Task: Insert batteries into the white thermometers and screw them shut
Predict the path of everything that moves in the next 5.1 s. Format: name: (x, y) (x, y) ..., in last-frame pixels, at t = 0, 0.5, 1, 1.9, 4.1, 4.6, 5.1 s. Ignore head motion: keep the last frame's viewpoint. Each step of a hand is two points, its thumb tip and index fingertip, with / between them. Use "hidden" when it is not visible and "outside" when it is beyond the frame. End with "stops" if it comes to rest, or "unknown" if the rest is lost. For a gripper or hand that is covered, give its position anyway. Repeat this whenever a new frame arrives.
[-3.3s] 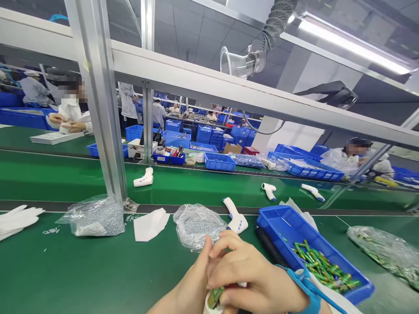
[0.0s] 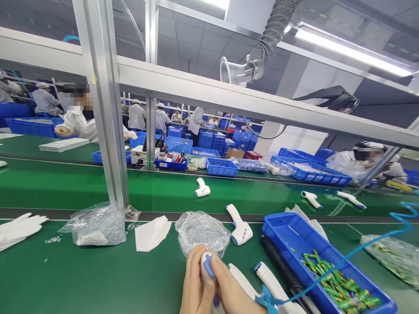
white thermometer: (209, 275) (245, 184) stops
white thermometer: (202, 188) (202, 188) (215, 182) (232, 239) (238, 263) (241, 264) (243, 264)
white thermometer: (240, 227) (240, 227) (240, 227) (246, 231) (257, 267) (270, 283) (285, 303)
white thermometer: (242, 281) hidden hidden hidden (195, 196) (226, 184) (238, 186)
white thermometer: (278, 290) hidden hidden hidden (201, 199) (236, 184) (249, 187)
right hand: (214, 255)/(199, 253) (219, 192)/(220, 186) (217, 196)/(219, 193) (249, 250)/(240, 237) (204, 216)/(204, 199) (230, 191)/(236, 185) (283, 205)/(273, 193)

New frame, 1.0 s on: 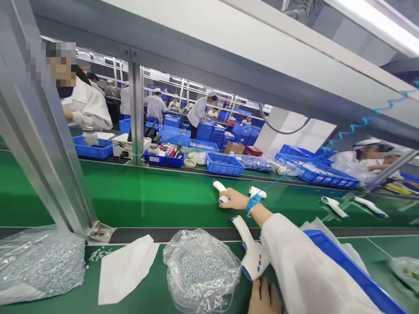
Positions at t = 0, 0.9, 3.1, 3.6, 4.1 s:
white thermometer: (222, 194) (257, 313) outside outside outside
white thermometer: (252, 251) (263, 266) outside outside outside
white thermometer: hidden hidden (191, 209) (230, 187) (255, 200)
white thermometer: hidden hidden (201, 217) (242, 188) (271, 203)
left hand: outside/(295, 302) outside unknown
right hand: (220, 204)/(221, 200) (269, 298)/(254, 271) (203, 238)/(204, 212) (234, 196)/(241, 189) (332, 241)/(309, 216)

